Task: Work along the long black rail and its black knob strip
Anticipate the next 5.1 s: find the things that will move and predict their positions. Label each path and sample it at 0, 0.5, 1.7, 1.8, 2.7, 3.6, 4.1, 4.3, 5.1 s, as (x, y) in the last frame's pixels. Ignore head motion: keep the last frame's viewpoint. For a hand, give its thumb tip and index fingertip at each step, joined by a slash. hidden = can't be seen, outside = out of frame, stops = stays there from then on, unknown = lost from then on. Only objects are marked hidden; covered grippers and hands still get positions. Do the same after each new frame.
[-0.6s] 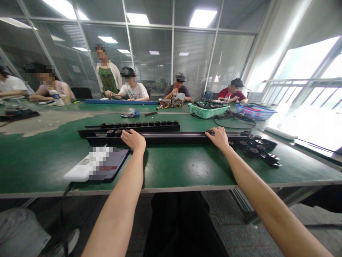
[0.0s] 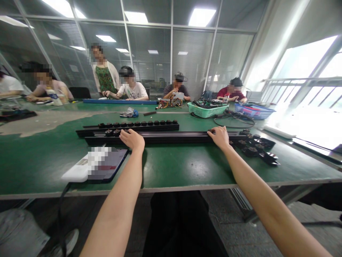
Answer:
small black rail slider: (213, 132) (214, 132) (218, 132) (219, 132) (220, 131) (223, 132) (227, 132) (228, 132) (232, 132)
right hand: (208, 131)/(210, 133) (210, 131)/(211, 134) (215, 131)/(215, 133) (215, 132)/(216, 133) (216, 132)/(219, 132) (217, 132)/(219, 133) (223, 132)/(224, 132) (224, 132)/(225, 132) (228, 132)/(229, 132)

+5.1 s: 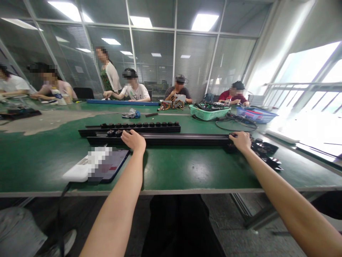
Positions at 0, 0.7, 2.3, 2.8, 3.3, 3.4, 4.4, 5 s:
small black rail slider: (234, 135) hidden (247, 135) (245, 136) (242, 136) stops
left hand: (134, 135)/(134, 131) (133, 135)/(134, 132) (133, 135)/(133, 132) (132, 136)/(133, 132) (132, 136)/(132, 132) (131, 136)/(131, 132) (128, 133)/(127, 130) (122, 131)/(124, 130)

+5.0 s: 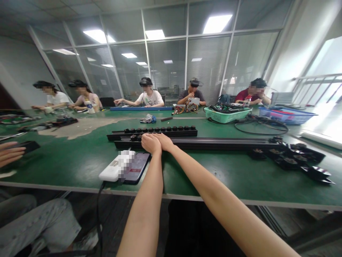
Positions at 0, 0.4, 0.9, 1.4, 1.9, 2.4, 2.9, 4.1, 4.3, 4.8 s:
small black rail slider: hidden hidden (157, 138) (159, 138) (164, 140) (169, 139) (171, 139) (186, 138) (190, 138) (195, 138)
left hand: (147, 135)/(148, 134) (147, 137)/(148, 135) (147, 137)/(148, 136) (147, 138)/(150, 136) (149, 139)/(150, 136) (150, 140)/(152, 136) (151, 140)/(152, 136) (153, 140)/(154, 136) stops
right hand: (156, 141)/(147, 136) (155, 139)/(149, 138) (156, 140)/(151, 138) (159, 140)/(154, 139) (165, 139)/(159, 138) (169, 139)/(164, 138) (171, 139)/(165, 138) (188, 139)/(182, 138) (191, 139)/(185, 138) (196, 139)/(191, 138)

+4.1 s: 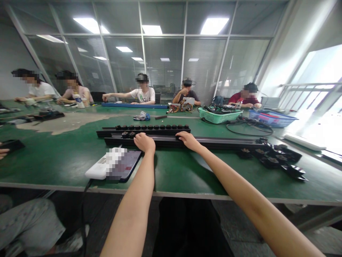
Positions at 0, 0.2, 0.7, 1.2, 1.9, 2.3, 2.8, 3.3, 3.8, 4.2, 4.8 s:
small black rail slider: (178, 137) (182, 137) (187, 137) (191, 137) (195, 138) (198, 138) (201, 138) (202, 138) (206, 138) (208, 138) (213, 138)
right hand: (180, 138)/(174, 137) (184, 138)/(178, 136) (188, 138)/(183, 137) (192, 139)/(187, 137) (194, 138)/(190, 137) (198, 138)/(194, 137) (201, 138)/(198, 137) (203, 139)/(199, 137) (207, 138)/(204, 137) (207, 139)/(205, 138) (211, 138)/(207, 137)

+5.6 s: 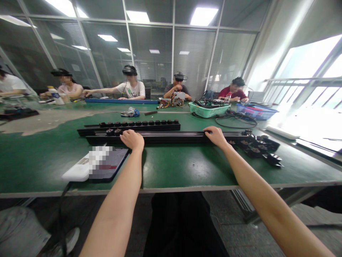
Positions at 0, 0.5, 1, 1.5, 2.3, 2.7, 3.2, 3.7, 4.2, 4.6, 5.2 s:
small black rail slider: (206, 132) (210, 132) (212, 132) (214, 132) (214, 132) (216, 132) (219, 132) (221, 132) (223, 132) (223, 133) (226, 132)
right hand: (206, 132)/(202, 132) (210, 133)/(205, 132) (212, 133)/(208, 132) (215, 133)/(209, 132) (213, 132)/(210, 132) (216, 132)/(213, 132) (219, 132)/(215, 132) (222, 132)/(218, 131) (223, 132)/(219, 132) (224, 133)/(220, 131) (226, 132)/(223, 131)

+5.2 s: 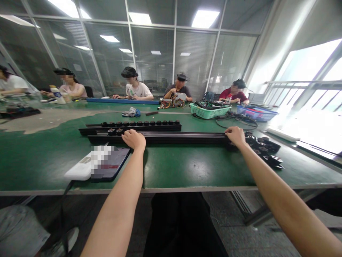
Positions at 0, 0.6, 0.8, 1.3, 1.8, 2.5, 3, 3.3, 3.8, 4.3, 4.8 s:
small black rail slider: (227, 133) (229, 134) (229, 134) (231, 134) (233, 134) (242, 134) (245, 134) stops
right hand: (227, 133)/(224, 132) (229, 134)/(223, 133) (230, 135)/(223, 133) (232, 135)/(226, 133) (234, 135)/(228, 133) (244, 135)/(238, 133) (248, 136)/(243, 132) (247, 136)/(243, 133) (250, 136)/(246, 135) (236, 130)/(234, 129) (193, 138)/(189, 137)

